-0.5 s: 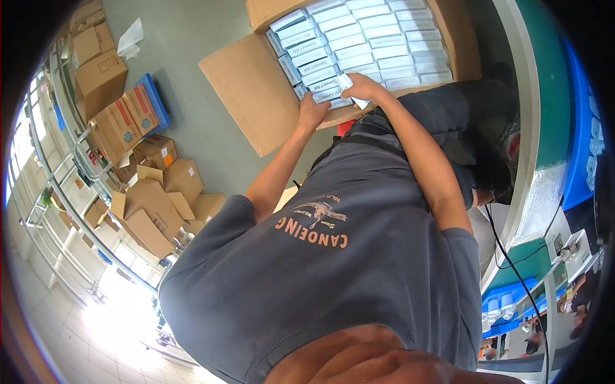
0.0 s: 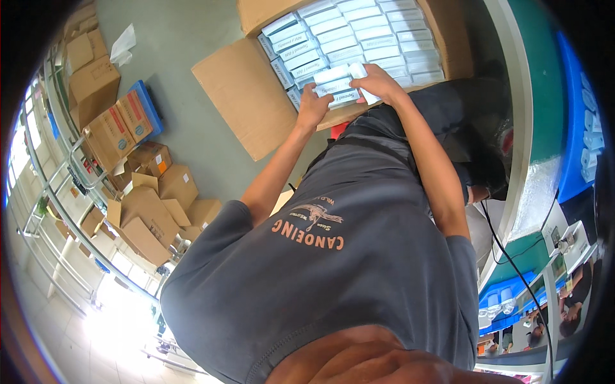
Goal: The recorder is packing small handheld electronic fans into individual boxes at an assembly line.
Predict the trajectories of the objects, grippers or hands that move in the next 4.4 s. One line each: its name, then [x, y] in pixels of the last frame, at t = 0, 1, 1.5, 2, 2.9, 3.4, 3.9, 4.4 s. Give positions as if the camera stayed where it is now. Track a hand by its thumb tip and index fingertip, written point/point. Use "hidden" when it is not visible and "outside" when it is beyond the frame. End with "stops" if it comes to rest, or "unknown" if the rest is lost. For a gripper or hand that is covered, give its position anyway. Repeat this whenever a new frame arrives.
light blue fan handle: [365, 84] [528, 128] [518, 221] [549, 168] [562, 174] [570, 163] [547, 240] [487, 265]
bunch of light blue fan handles: [333, 82] [515, 12] [567, 122] hidden hidden hidden hidden hidden
left hand: [331, 97]/[315, 87] [487, 38]/outside unknown
right hand: [349, 84]/[348, 78] [511, 95]/[556, 75] [519, 153]/[573, 222] [565, 158]/[579, 167] [571, 163]/[571, 160] [574, 158]/[579, 167] [535, 237]/[557, 244] [482, 293]/[504, 291]

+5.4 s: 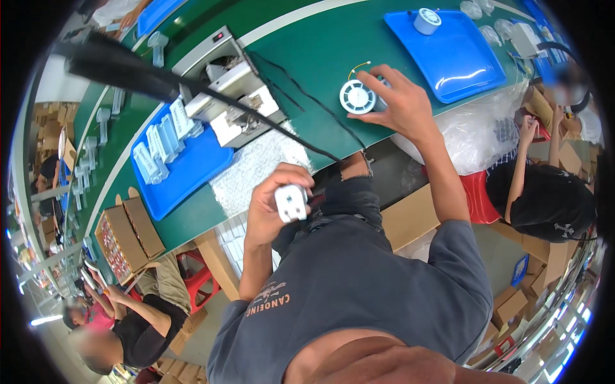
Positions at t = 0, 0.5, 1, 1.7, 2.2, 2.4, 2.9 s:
light blue fan handle: [291, 203] [245, 172] [237, 167] [238, 163] [273, 140] [279, 138] [287, 143]
round fan head with wire: [381, 93] [388, 103] [277, 215] [260, 188] [250, 188] [253, 186] [257, 182]
left hand: [312, 212]/[307, 184] [260, 176]/[250, 161] [244, 166]/[251, 157] [267, 164]/[235, 149] [294, 158]/[258, 132] [300, 163]/[266, 139] [298, 172]/[275, 139]
right hand: [359, 113]/[364, 77] [381, 109]/[399, 76] [303, 203]/[292, 175] [278, 178]/[277, 145] [277, 161]/[264, 125] [279, 159]/[267, 131] [294, 152]/[278, 132]

